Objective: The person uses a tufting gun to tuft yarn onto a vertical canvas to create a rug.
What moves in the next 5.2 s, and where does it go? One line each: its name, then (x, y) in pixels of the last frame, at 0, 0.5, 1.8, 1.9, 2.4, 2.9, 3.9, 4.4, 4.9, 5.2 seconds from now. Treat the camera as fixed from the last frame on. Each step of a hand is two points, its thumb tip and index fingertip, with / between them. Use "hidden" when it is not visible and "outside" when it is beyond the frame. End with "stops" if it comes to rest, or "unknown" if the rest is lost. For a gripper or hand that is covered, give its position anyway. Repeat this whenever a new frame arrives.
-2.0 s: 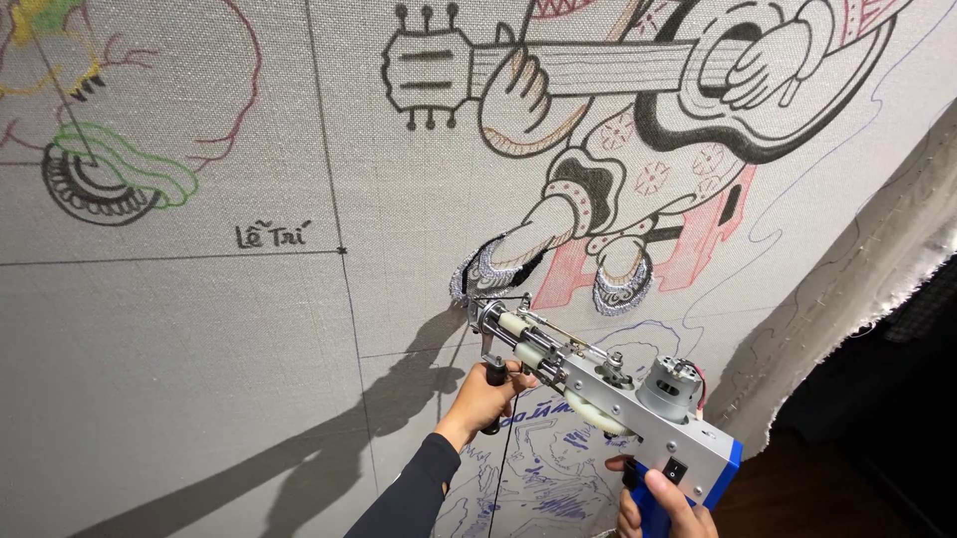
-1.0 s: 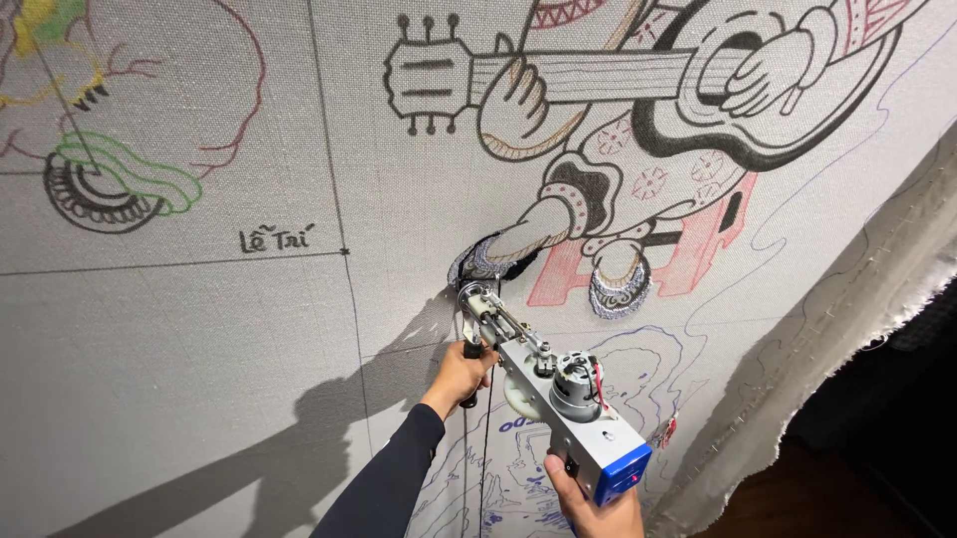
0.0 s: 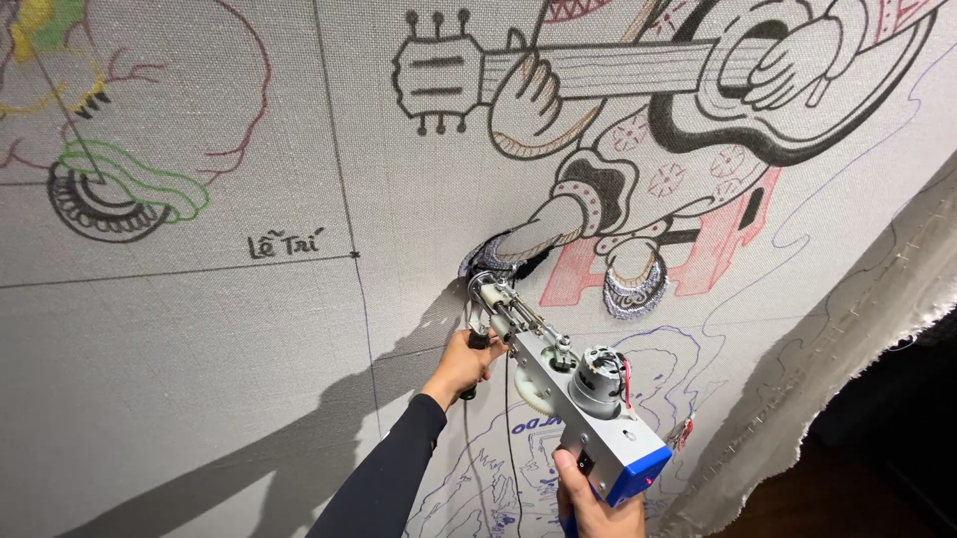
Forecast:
silver and blue tufting gun: (571, 398) (571, 394) (578, 385) (578, 385) (581, 384) (584, 385) (594, 376) (611, 378) (677, 414) (683, 424)
left hand: (506, 345)/(493, 350) (508, 339)/(501, 344) (496, 332)/(497, 322) (496, 332)/(498, 320) (495, 333)/(497, 318) (497, 330)/(501, 319) (502, 324)/(502, 314) (519, 324)/(517, 310) (570, 352)/(567, 362) (576, 370)/(574, 374)
right hand: (559, 457)/(570, 444) (560, 456)/(574, 443) (567, 446)/(552, 451) (568, 446)/(551, 452) (572, 442)/(552, 449) (578, 441)/(554, 451) (595, 431)/(559, 447) (617, 434)/(567, 435) (717, 499)/(650, 473) (722, 512)/(655, 485)

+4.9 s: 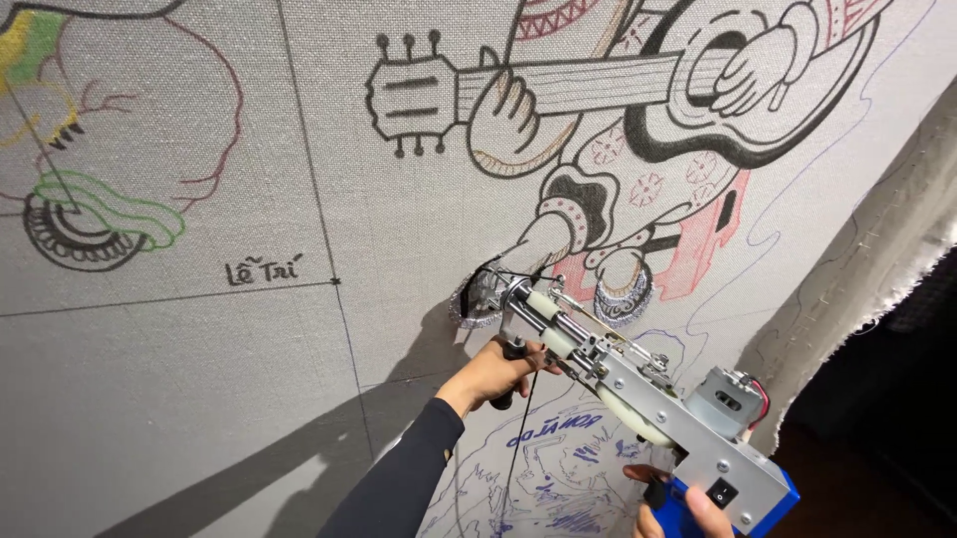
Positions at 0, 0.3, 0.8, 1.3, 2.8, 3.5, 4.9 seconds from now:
silver and blue tufting gun: (652, 409) (657, 418) (629, 419) (610, 406) (577, 381) (589, 379) (598, 366)
left hand: (546, 356)/(544, 365) (552, 373)/(552, 377) (531, 385)/(533, 392) (525, 376)/(527, 380) (489, 343)/(491, 341) (503, 339)/(500, 338) (502, 321)/(490, 334)
right hand: (695, 490)/(631, 470) (699, 502)/(636, 481) (668, 495)/(619, 482) (637, 476)/(605, 468) (582, 441)/(549, 457) (599, 436)/(555, 449) (611, 419)/(557, 437)

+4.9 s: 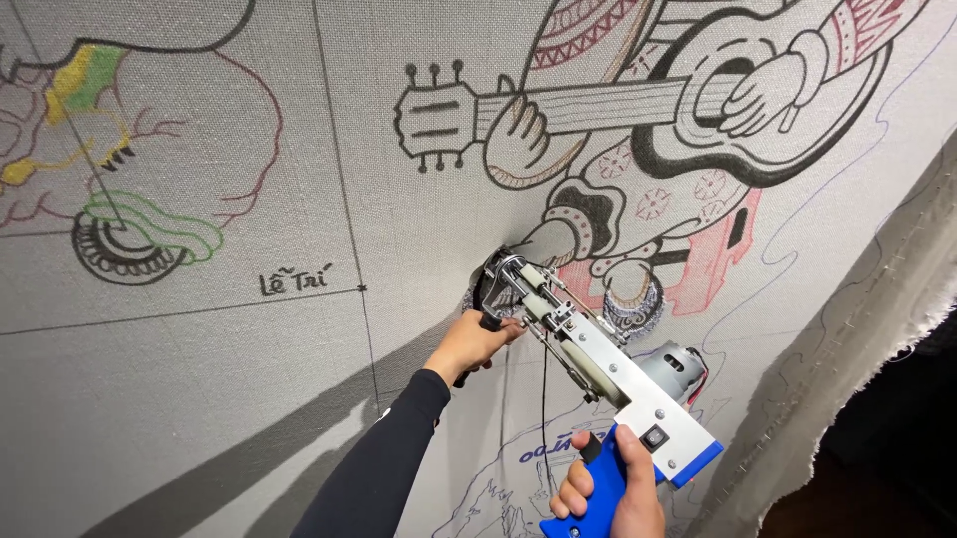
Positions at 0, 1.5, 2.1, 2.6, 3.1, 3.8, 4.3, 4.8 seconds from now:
silver and blue tufting gun: (616, 374) (709, 416) (511, 437) (488, 462) (494, 458) (637, 423) (672, 410) (659, 402)
left hand: (522, 328)/(510, 340) (596, 381)/(601, 382) (426, 449)/(430, 467) (403, 465)/(406, 483) (410, 464)/(413, 483) (524, 405)/(533, 404) (564, 391)/(572, 395) (553, 391)/(559, 396)
right hand: (629, 426)/(576, 441) (783, 498)/(705, 477) (605, 349)/(556, 358) (476, 315)/(484, 310) (538, 387)/(537, 399) (682, 482)/(649, 480) (715, 478)/(680, 476) (698, 471)/(685, 471)

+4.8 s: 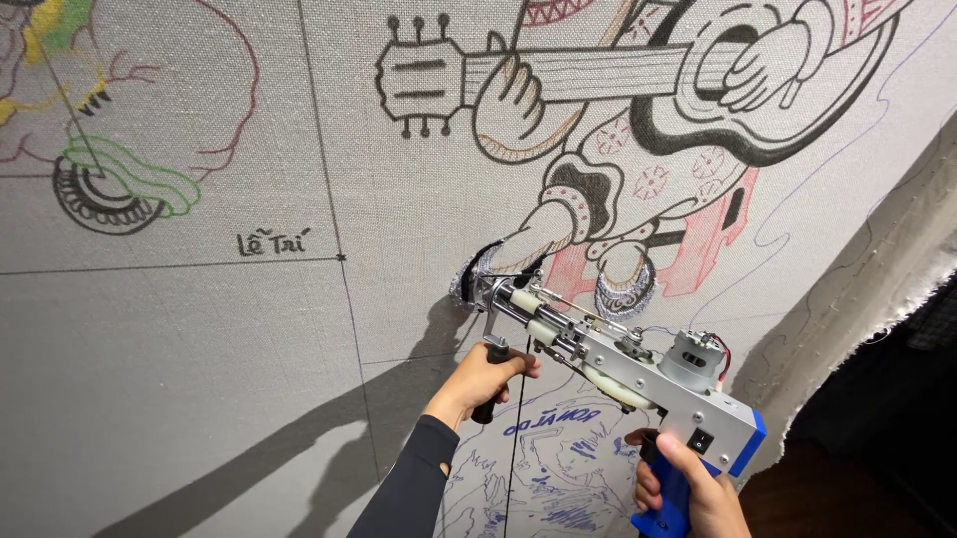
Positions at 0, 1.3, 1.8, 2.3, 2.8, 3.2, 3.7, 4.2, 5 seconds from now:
silver and blue tufting gun: (631, 374) (577, 364) (576, 354) (594, 358) (676, 391) (691, 386) (690, 393) stops
left hand: (529, 361)/(536, 367) (489, 319)/(491, 322) (488, 314)/(481, 324) (506, 319)/(502, 318) (563, 345)/(569, 346) (529, 321)/(516, 305) (467, 278)/(461, 276) (478, 281)/(465, 276) (474, 271)/(465, 275)
right hand: (664, 439)/(653, 440) (562, 415)/(549, 426) (568, 408)/(547, 424) (598, 415)/(563, 419) (716, 472)/(658, 459) (727, 475)/(667, 452) (724, 477)/(668, 457) (722, 480)/(666, 461) (730, 481)/(673, 462)

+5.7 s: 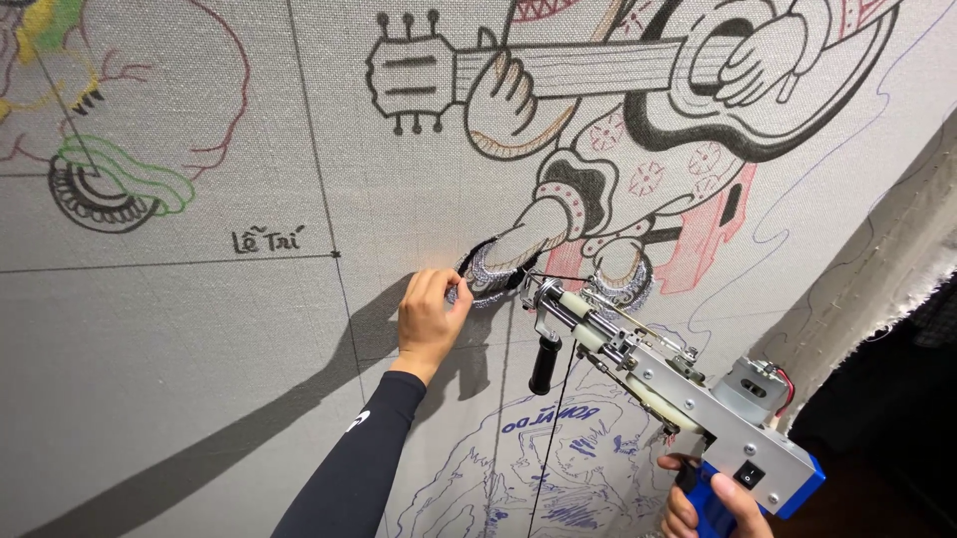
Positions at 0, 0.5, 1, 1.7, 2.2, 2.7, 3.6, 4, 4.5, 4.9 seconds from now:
silver and blue tufting gun: (685, 396) (680, 402) (672, 404) (628, 407) (625, 404) (613, 401) (612, 399) (596, 393) (555, 390) (554, 388)
left hand: (463, 284)/(455, 286) (475, 306)/(453, 302) (465, 300)/(456, 300) (535, 389)/(529, 372) (531, 376)/(534, 383) (532, 378)/(526, 388) (535, 378)/(533, 379) (523, 369)/(520, 365) (495, 346)/(497, 346) (493, 342)/(492, 345)
right hand: (721, 478)/(664, 462) (722, 483)/(663, 465) (718, 483)/(661, 468) (681, 483)/(630, 470) (672, 472)/(626, 465) (658, 463)/(616, 460) (657, 466)/(618, 458) (633, 458)/(600, 450) (550, 446)/(555, 435) (544, 444)/(554, 441)

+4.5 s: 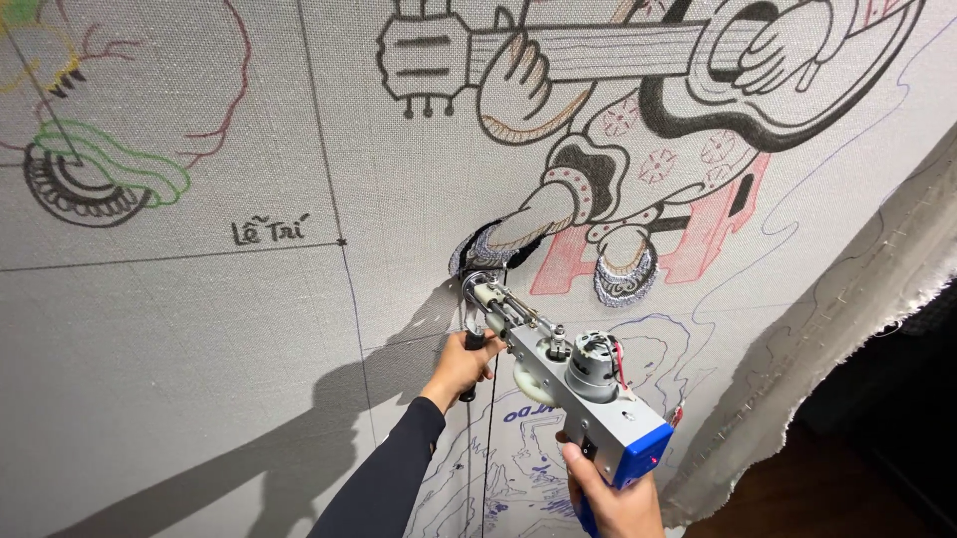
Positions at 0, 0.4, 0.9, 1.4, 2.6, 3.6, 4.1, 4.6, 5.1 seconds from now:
silver and blue tufting gun: (568, 389) (567, 387) (573, 384) (572, 381) (644, 407) (626, 402) (595, 396) (572, 387) (579, 380)
left hand: (503, 342)/(504, 341) (501, 338)/(498, 340) (500, 332)/(496, 336) (501, 327)/(496, 329) (539, 370)/(544, 370) (543, 384)/(538, 382) (522, 359)/(517, 354) (504, 339)/(496, 341) (507, 329)/(496, 331)
right hand: (569, 450)/(572, 437) (562, 448)/(570, 443) (566, 441)/(565, 435) (567, 441)/(573, 424) (695, 492)/(646, 464) (672, 481)/(627, 465) (610, 464)/(590, 446) (569, 448)/(571, 438) (578, 435)/(568, 437)

